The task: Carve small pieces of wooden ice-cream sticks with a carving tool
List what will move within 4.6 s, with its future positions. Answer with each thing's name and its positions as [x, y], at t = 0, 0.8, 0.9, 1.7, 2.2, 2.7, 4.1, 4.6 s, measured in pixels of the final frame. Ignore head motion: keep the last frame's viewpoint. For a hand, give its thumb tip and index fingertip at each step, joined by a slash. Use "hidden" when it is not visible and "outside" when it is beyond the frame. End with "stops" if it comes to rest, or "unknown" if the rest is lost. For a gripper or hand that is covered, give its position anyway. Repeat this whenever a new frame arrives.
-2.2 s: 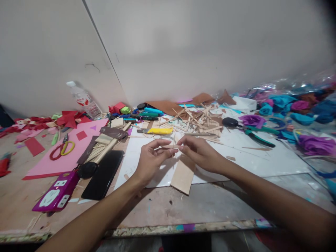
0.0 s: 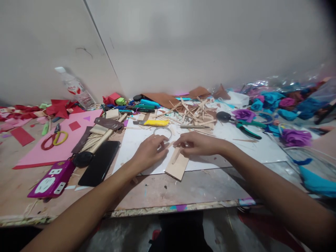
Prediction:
small rectangular wooden board: [177, 165] [178, 152] [178, 152] [187, 159] stops
wooden-handled carving tool: [193, 127] [193, 127] [193, 127] [190, 128] [191, 126] [190, 122] [188, 145] [189, 140]
wooden ice-cream stick: [176, 156] hidden hidden [188, 157] [188, 157] [181, 166] hidden [175, 150]
left hand: [165, 149]/[170, 142] [170, 160]/[179, 136] [171, 159]/[176, 135] [174, 155]/[177, 158] [183, 171]/[182, 165] [183, 176]/[185, 165] [176, 165]/[180, 160] [166, 147]/[165, 143]
right hand: [184, 150]/[175, 148] [180, 141]/[181, 143] [181, 143]/[183, 146] [191, 130]/[190, 132] [188, 125]/[189, 126] [187, 118]/[189, 119] [184, 155]/[194, 152] [183, 150]/[191, 150]

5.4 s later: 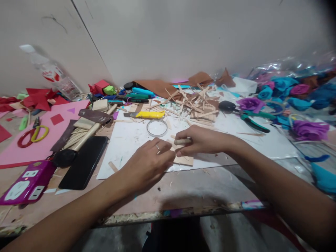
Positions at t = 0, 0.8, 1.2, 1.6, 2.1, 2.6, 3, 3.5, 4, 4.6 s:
wooden-handled carving tool: [185, 141] [206, 120] [195, 133] [194, 133] [194, 135] [192, 138] [191, 138] [202, 130] [192, 141] [194, 140]
wooden ice-cream stick: [175, 148] [186, 164] [190, 168] stops
left hand: [171, 161]/[174, 162] [178, 190]/[189, 165] [182, 190]/[195, 166] [183, 188]/[194, 165] [183, 188]/[193, 167] [184, 187]/[194, 168] [185, 189]/[194, 169] [187, 194]/[195, 169] stops
right hand: [178, 155]/[186, 150] [231, 78]/[212, 129] [201, 106]/[202, 144] [202, 106]/[201, 143] [205, 108]/[200, 145] [194, 115]/[196, 148] [192, 119]/[196, 149] [216, 100]/[206, 142] [194, 117]/[196, 150] [195, 116]/[199, 149]

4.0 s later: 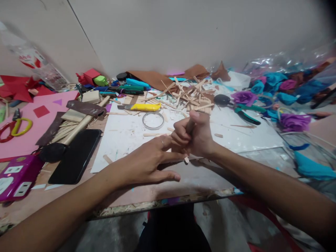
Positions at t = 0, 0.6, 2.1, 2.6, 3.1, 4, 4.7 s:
wooden-handled carving tool: [189, 130] [191, 128] [197, 117] [197, 122] [198, 121] [197, 116] [196, 117]
wooden ice-cream stick: [186, 160] [187, 159] [185, 156] [183, 157] [175, 147] hidden hidden
left hand: [183, 183]/[190, 161] [184, 181]/[189, 160] [178, 173]/[189, 156] [177, 173]/[188, 157] [175, 155]/[178, 160] [169, 153]/[177, 156] [171, 154]/[178, 155]
right hand: [192, 103]/[193, 139] [193, 103]/[196, 138] [201, 89]/[203, 127] [204, 94]/[206, 130] [203, 95]/[207, 129] [209, 82]/[204, 125] [198, 90]/[203, 126]

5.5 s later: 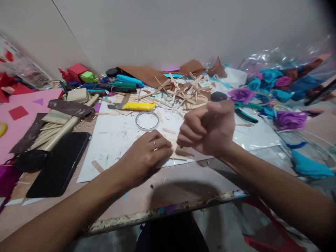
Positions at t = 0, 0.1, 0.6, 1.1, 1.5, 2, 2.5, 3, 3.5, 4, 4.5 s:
wooden-handled carving tool: [205, 121] [200, 124] [196, 124] [198, 122] [197, 123] [195, 122] [190, 124] [189, 126] [195, 120] [193, 123] [190, 127]
left hand: [167, 157]/[175, 154] [167, 155]/[173, 152] [174, 167]/[177, 154] [177, 177]/[183, 158] [180, 179]/[183, 158] [180, 181]/[183, 157] [183, 182]/[186, 157] [181, 180]/[184, 157] stops
right hand: [213, 84]/[211, 131] [209, 88]/[210, 133] [198, 91]/[205, 133] [197, 89]/[204, 129] [198, 88]/[203, 131] [194, 89]/[204, 131] [180, 106]/[201, 132] [186, 99]/[197, 138] [197, 87]/[203, 132] [186, 96]/[200, 132] [187, 107]/[198, 135]

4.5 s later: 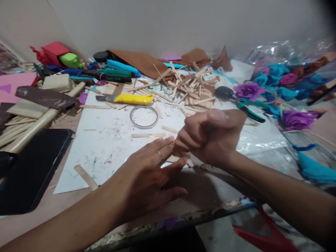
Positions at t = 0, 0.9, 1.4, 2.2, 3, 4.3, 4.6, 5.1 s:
wooden-handled carving tool: [206, 130] [220, 114] [218, 115] [218, 115] [215, 116] [214, 126] [213, 121] [226, 115]
wooden ice-cream stick: [187, 160] [184, 154] [175, 143] [187, 155] [191, 157] [194, 161] [193, 160] [191, 159]
left hand: [185, 189]/[189, 161] [183, 185]/[188, 157] [181, 175]/[182, 158] [185, 204]/[188, 159] [187, 195]/[193, 160] [186, 193]/[193, 160] stops
right hand: [210, 101]/[213, 139] [246, 52]/[229, 128] [218, 67]/[222, 128] [237, 61]/[220, 128] [201, 87]/[221, 127] [208, 101]/[217, 139] [207, 92]/[215, 134] [250, 61]/[230, 131]

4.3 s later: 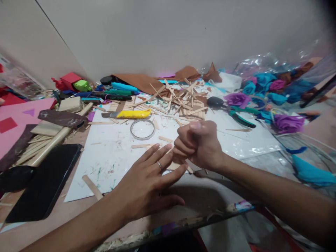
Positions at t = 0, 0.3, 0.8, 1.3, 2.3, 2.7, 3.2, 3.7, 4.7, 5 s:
wooden-handled carving tool: [193, 138] [192, 134] [200, 129] [194, 133] [203, 132] [207, 131] [195, 138] [196, 132] [190, 143] [194, 143]
right hand: [184, 119]/[199, 147] [184, 112]/[197, 143] [205, 94]/[208, 141] [188, 106]/[203, 146] unknown

